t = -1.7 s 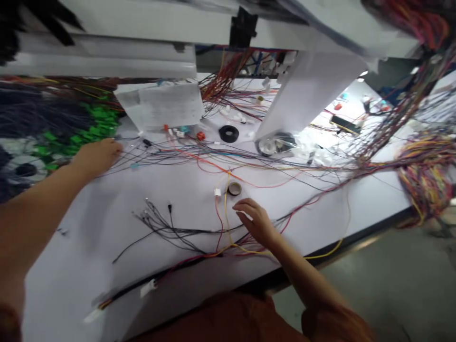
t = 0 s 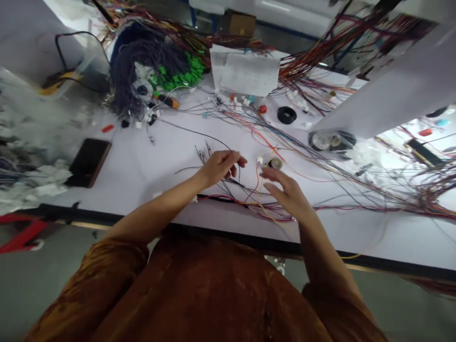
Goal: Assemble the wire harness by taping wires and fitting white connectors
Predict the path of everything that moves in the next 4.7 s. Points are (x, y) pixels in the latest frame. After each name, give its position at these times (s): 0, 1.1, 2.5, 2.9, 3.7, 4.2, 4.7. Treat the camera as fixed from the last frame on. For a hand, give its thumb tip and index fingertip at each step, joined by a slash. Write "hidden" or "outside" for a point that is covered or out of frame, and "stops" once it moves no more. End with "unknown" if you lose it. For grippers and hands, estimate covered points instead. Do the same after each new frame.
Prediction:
wire harness with white connectors: (239, 201) (232, 198) (229, 191) (228, 195) (227, 197) stops
thin black wire: (207, 135) (220, 175) (210, 178) (207, 180) (208, 184) stops
left hand: (244, 152)/(244, 164) (197, 177)/(199, 179) (197, 174)/(198, 173) (197, 176)/(200, 176) (201, 181)/(203, 180) stops
right hand: (262, 184)/(257, 173) (226, 176)/(222, 181) (212, 178)/(213, 182) (211, 179)/(213, 184) (210, 183)/(213, 186) stops

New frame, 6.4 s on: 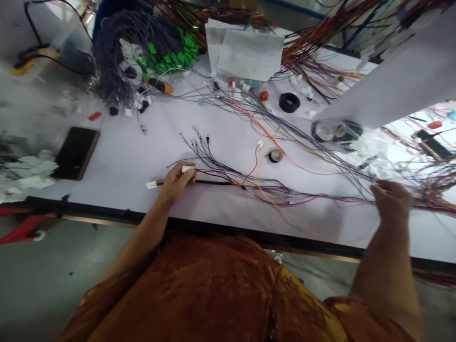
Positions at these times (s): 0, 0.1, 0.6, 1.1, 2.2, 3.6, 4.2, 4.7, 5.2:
small black tape roll with cardboard core: (275, 156) (275, 156) (275, 156) (274, 155) (201, 178) (227, 171) (219, 181) (233, 173) (224, 185)
wire harness with white connectors: (239, 184) (239, 185) (236, 187) (240, 184) (229, 180) (233, 186) (238, 187) stops
left hand: (193, 169)/(194, 166) (194, 169)/(194, 165) (195, 163)/(196, 162) (199, 167)/(198, 162) (200, 162)/(200, 160) (206, 169)/(203, 163) (219, 165)/(218, 168) (213, 164)/(211, 167) (223, 178)/(225, 176)
right hand: (358, 174)/(354, 178) (321, 173)/(318, 170) (207, 174)/(203, 174) (279, 154)/(282, 153) (197, 187)/(197, 177) (230, 167)/(227, 162) (219, 186)/(215, 183) (238, 175)/(236, 166) (235, 175)/(233, 173)

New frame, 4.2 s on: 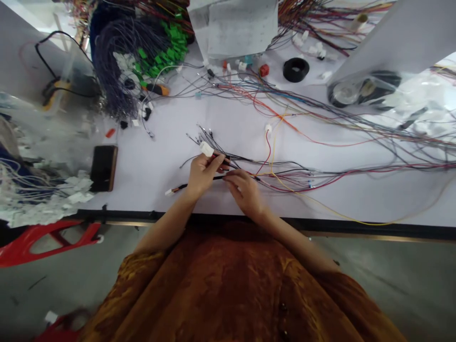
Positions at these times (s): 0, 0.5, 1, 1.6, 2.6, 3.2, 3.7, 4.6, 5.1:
small black tape roll with cardboard core: (229, 173) (242, 162) (234, 177) (242, 159) hidden (249, 167) (256, 178) (234, 171) (239, 173)
left hand: (225, 156)/(225, 160) (219, 157)/(219, 160) (231, 169)/(233, 167) (224, 166)/(224, 168) (242, 163)/(240, 165) (234, 173)/(234, 174) (239, 170)/(239, 171) (243, 186)/(248, 182) (244, 192)/(249, 188)
right hand: (229, 178)/(225, 176) (247, 163)/(243, 154) (244, 164)/(242, 162) (245, 162)/(243, 152) (240, 184)/(238, 174) (253, 169)/(251, 160) (259, 182)/(256, 170) (251, 169)/(246, 166) (251, 158)/(245, 152)

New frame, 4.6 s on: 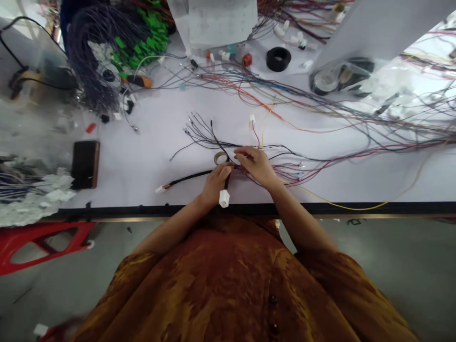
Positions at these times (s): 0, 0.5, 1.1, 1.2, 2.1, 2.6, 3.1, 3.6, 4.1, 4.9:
small black tape roll with cardboard core: (221, 159) (226, 161) (239, 161) (244, 166) (237, 177) (236, 175) (235, 174) (228, 175) (224, 159) (228, 153)
left hand: (231, 173)/(236, 170) (232, 180)/(237, 176) (228, 170)/(230, 172) (229, 167)/(231, 168) (239, 162)/(239, 163) (234, 164)/(239, 164) (237, 156)/(238, 158) (239, 156)/(240, 157) (234, 175)/(241, 169) (233, 173)/(238, 170)
right hand: (238, 157)/(234, 154) (238, 146)/(232, 141) (247, 159)/(244, 158) (251, 165)/(250, 161) (234, 179)/(234, 169) (225, 185)/(227, 165) (226, 177)/(234, 171) (230, 167)/(235, 167) (242, 157)/(239, 152) (238, 150)/(227, 143)

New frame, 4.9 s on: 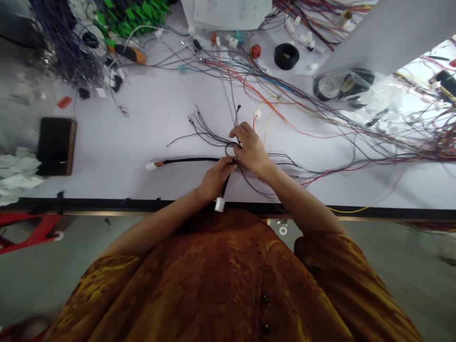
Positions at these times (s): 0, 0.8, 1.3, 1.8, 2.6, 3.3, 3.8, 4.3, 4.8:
small black tape roll with cardboard core: (232, 150) (243, 158) hidden hidden (304, 138) stops
wire harness with white connectors: (237, 162) (236, 157) (237, 155) (234, 154) (226, 164) (229, 167) stops
left hand: (233, 170)/(237, 167) (231, 157)/(232, 156) (235, 158)/(238, 158) (232, 152)/(234, 153) (210, 160)/(207, 173) (214, 154)/(205, 152) (202, 166)/(215, 165) (219, 171)/(226, 166) (227, 171)/(232, 166)
right hand: (240, 147)/(229, 139) (241, 158)/(242, 149) (240, 159)/(238, 156) unknown

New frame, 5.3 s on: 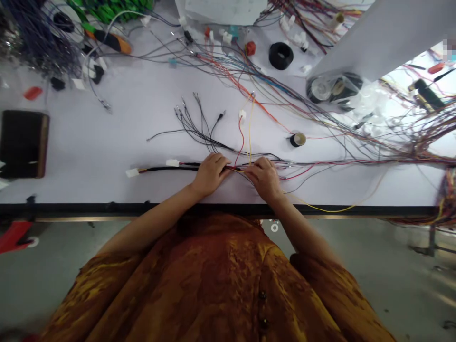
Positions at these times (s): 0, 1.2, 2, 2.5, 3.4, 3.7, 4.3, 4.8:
small black tape roll with cardboard core: (298, 140) (298, 140) (298, 140) (298, 140) (298, 140) (298, 140) (290, 128) (185, 135)
wire harness with white connectors: (229, 168) (219, 163) (210, 163) (210, 162) (216, 163) (221, 159) (223, 157) (212, 158)
long yellow wire: (250, 147) (251, 151) (180, 141) (178, 142) (178, 148) (184, 149) (199, 152) (168, 135)
left hand: (230, 169)/(231, 166) (152, 122)/(189, 134) (160, 134)/(173, 132) (163, 135)/(177, 137) (169, 142)/(172, 139) (166, 140)/(167, 137) (166, 141)/(166, 141) (161, 134)/(170, 135)
right hand: (245, 170)/(244, 173) (248, 127)/(248, 119) (183, 140)/(187, 145) (184, 141)/(189, 149) (180, 148)/(182, 150) (192, 153)/(194, 158) (290, 130)/(296, 128) (182, 127)/(184, 127)

